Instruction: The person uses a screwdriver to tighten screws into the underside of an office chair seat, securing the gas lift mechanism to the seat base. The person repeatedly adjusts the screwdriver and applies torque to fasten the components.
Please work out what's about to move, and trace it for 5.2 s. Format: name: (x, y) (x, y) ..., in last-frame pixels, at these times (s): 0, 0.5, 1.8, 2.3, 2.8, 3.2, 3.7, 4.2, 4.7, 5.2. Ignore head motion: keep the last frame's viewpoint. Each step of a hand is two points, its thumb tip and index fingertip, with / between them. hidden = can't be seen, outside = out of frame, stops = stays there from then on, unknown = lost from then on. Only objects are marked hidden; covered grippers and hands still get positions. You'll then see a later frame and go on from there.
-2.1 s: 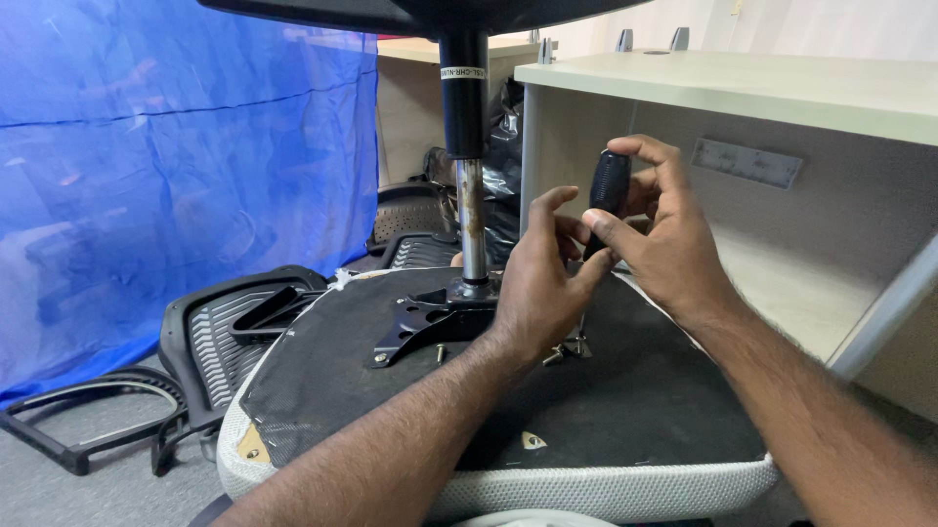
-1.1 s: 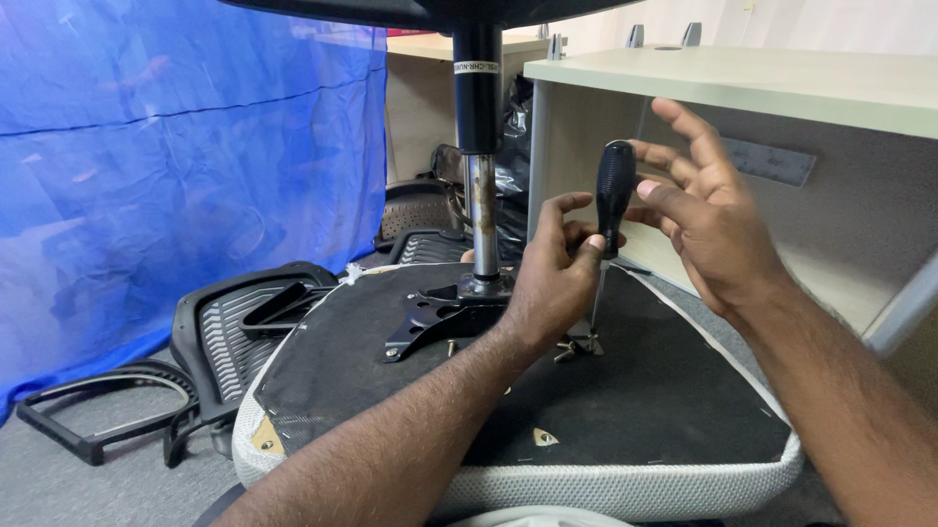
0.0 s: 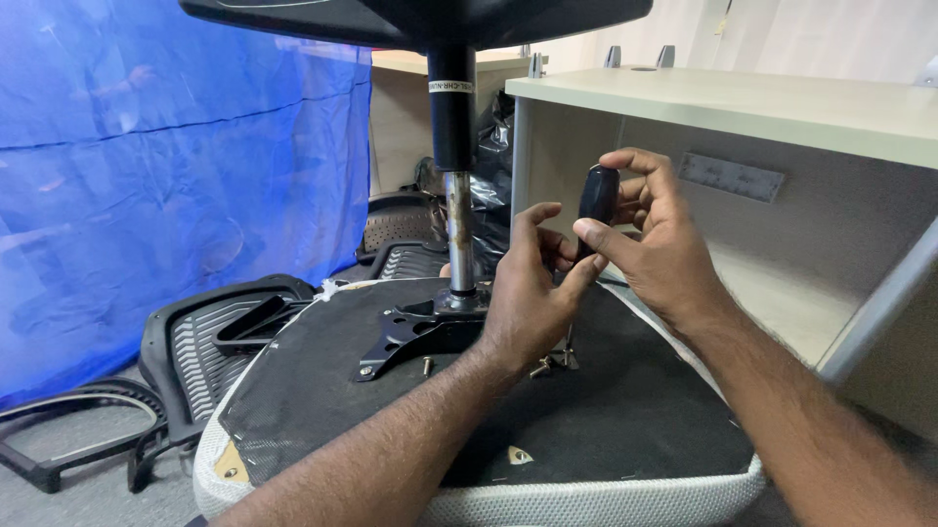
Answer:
left hand: (598, 258)/(557, 206) (589, 253)/(556, 209) (580, 249)/(552, 205) (602, 267)/(555, 205) (591, 261)/(556, 214) (569, 252)/(566, 221) (573, 250)/(571, 217) (600, 260)/(558, 208) (581, 259)/(550, 214) (562, 255)/(559, 220)
right hand: (581, 227)/(605, 162) (581, 230)/(598, 159) (584, 219)/(595, 153) (577, 226)/(608, 164) (594, 222)/(615, 150) (600, 217)/(610, 150) (599, 221)/(593, 157) (585, 228)/(603, 162) (585, 224)/(612, 154) (598, 217)/(596, 150)

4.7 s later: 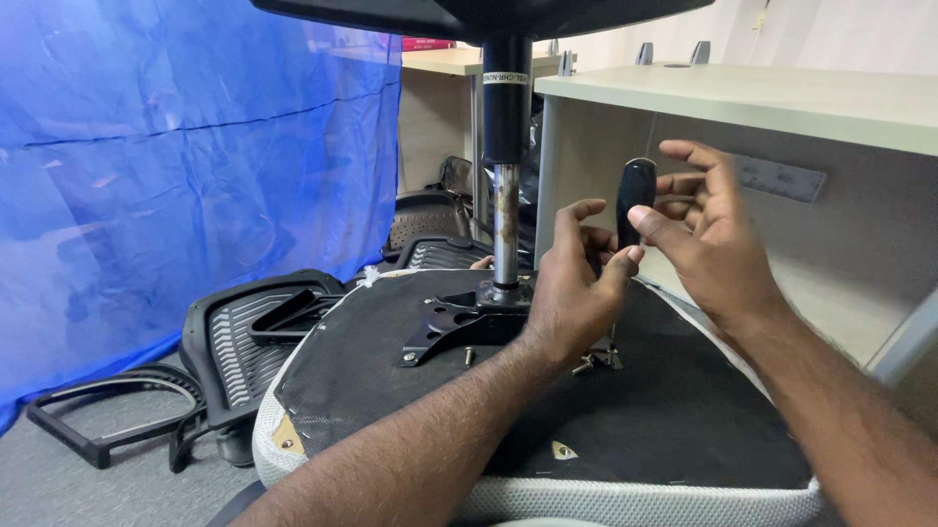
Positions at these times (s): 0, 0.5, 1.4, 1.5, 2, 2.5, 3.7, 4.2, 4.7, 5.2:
black-handled screwdriver: (627, 237) (624, 240) (628, 243) (629, 244) (620, 245) (611, 251) (614, 259) (621, 259) (602, 254) (614, 250)
left hand: (632, 253)/(599, 209) (611, 249)/(607, 215) (638, 260)/(597, 212) (634, 263)/(597, 214) (609, 257)/(598, 218) (597, 257)/(603, 224) (615, 271)/(598, 209) (605, 262)/(612, 215) (617, 269)/(603, 219) (627, 278)/(595, 221)
right hand: (637, 217)/(666, 148) (651, 211)/(650, 144) (622, 218)/(647, 167) (620, 217)/(648, 166) (624, 209)/(638, 165) (627, 220)/(624, 164) (638, 223)/(655, 162) (639, 221)/(643, 169) (612, 225)/(624, 176) (611, 224)/(653, 176)

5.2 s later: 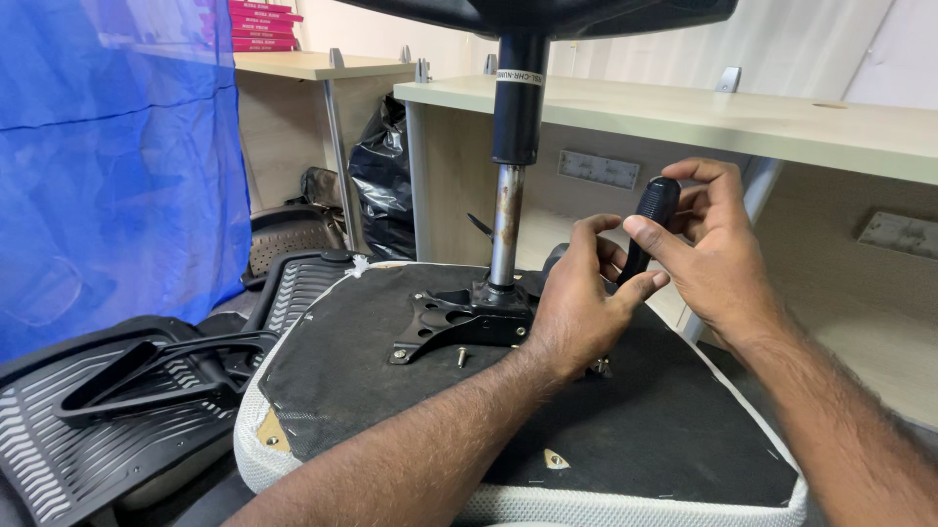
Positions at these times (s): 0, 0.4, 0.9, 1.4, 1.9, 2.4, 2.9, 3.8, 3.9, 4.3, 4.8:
left hand: (662, 278)/(612, 225) (655, 273)/(611, 222) (627, 267)/(615, 230) (599, 241)/(588, 221) (602, 233)/(598, 226) (642, 273)/(618, 246) (621, 265)/(618, 240) (642, 268)/(614, 232) (649, 270)/(609, 226) (655, 275)/(613, 226) (635, 269)/(608, 225)
right hand: (637, 227)/(671, 181) (647, 215)/(662, 175) (668, 219)/(652, 161) (657, 226)/(646, 174) (631, 229)/(662, 178) (624, 229)/(663, 183) (707, 188)/(717, 144) (646, 227)/(654, 177) (640, 225)/(658, 178) (625, 230)/(660, 182) (687, 194)/(702, 148)

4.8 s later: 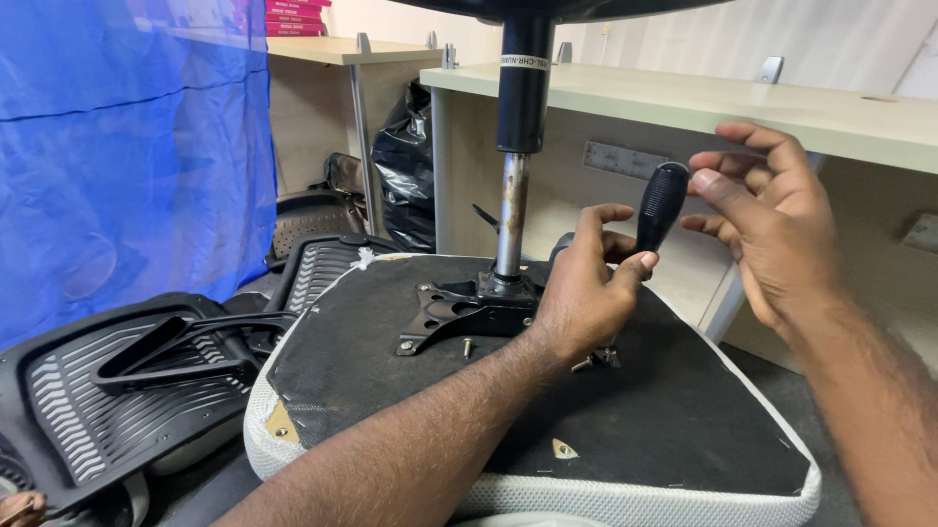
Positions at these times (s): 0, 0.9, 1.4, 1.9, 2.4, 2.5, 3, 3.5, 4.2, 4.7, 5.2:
black-handled screwdriver: (649, 239) (650, 240) (642, 244) (649, 245) (651, 236) (650, 234) (618, 227) (619, 218) (622, 225) (617, 230) (631, 237)
left hand: (649, 258)/(623, 213) (644, 256)/(630, 219) (671, 262)/(620, 207) (670, 266)/(622, 208) (659, 258)/(618, 212) (654, 256)/(615, 213) (625, 238)/(595, 206) (624, 228)/(615, 215) (622, 242)/(612, 225) (618, 248)/(612, 229) (624, 256)/(618, 242)
right hand: (706, 182)/(722, 134) (678, 214)/(666, 166) (643, 217)/(669, 174) (643, 216)/(676, 170) (669, 215)/(669, 170) (672, 213)/(673, 173) (686, 207)/(683, 158) (687, 209)/(681, 152) (654, 196)/(641, 144) (637, 199)/(622, 151) (643, 210)/(648, 159)

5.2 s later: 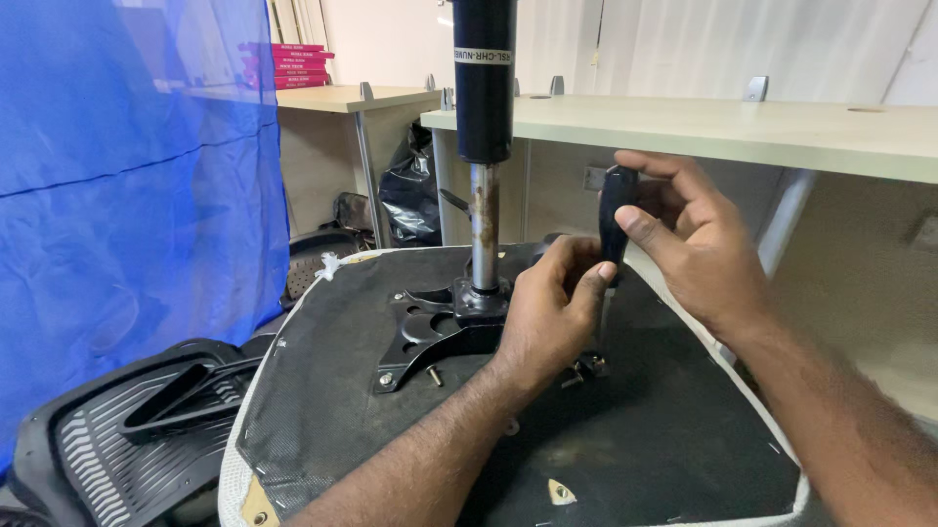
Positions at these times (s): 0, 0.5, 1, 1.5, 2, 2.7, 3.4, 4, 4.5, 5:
black-handled screwdriver: (613, 247) (623, 253) (613, 247) (622, 254) (623, 254) (627, 252) (610, 257) (632, 257) stops
left hand: (607, 269)/(603, 253) (633, 267)/(607, 226) (616, 259)/(596, 222) (615, 255)/(621, 233) (611, 254)/(604, 227) (641, 244)/(617, 219) (594, 240)/(612, 241) (585, 249)/(572, 227) (645, 295)/(612, 244) (611, 286)/(610, 265)
right hand: (620, 218)/(619, 164) (612, 224)/(645, 170) (638, 216)/(647, 159) (655, 204)/(632, 150) (635, 218)/(624, 180) (633, 215)/(644, 163) (649, 220)/(634, 154) (630, 228)/(645, 182) (619, 229)/(662, 177) (673, 202)/(654, 151)

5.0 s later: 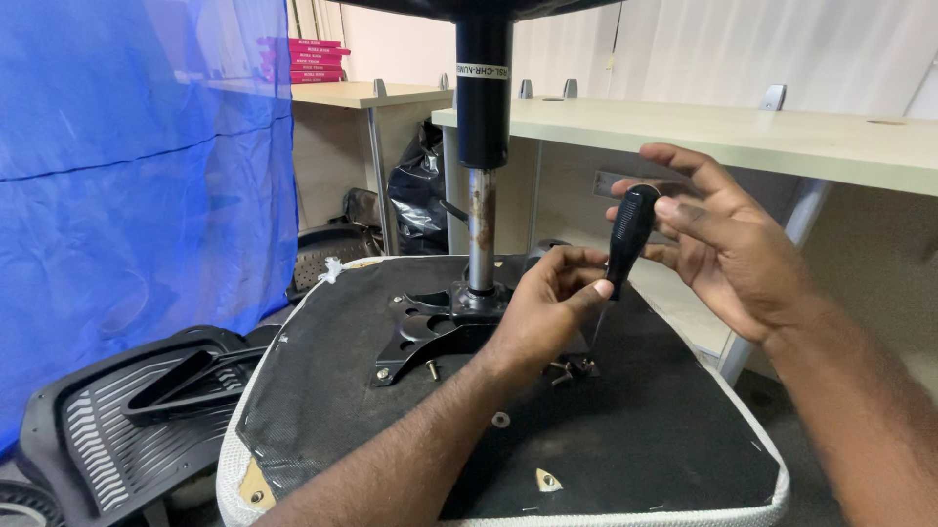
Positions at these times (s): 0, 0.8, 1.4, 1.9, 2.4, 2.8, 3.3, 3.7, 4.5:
left hand: (602, 288)/(602, 267) (637, 298)/(601, 247) (625, 284)/(610, 245) (607, 277)/(616, 257) (618, 281)/(595, 249) (634, 294)/(593, 247) (615, 287)/(588, 246) (598, 279)/(599, 253) (594, 271)/(590, 246)
right hand: (663, 207)/(648, 158) (610, 234)/(637, 189) (669, 205)/(662, 170) (656, 229)/(642, 165) (625, 236)/(630, 183) (607, 241)/(635, 192) (658, 208)/(661, 176) (646, 233)/(624, 181) (619, 240)/(639, 179)

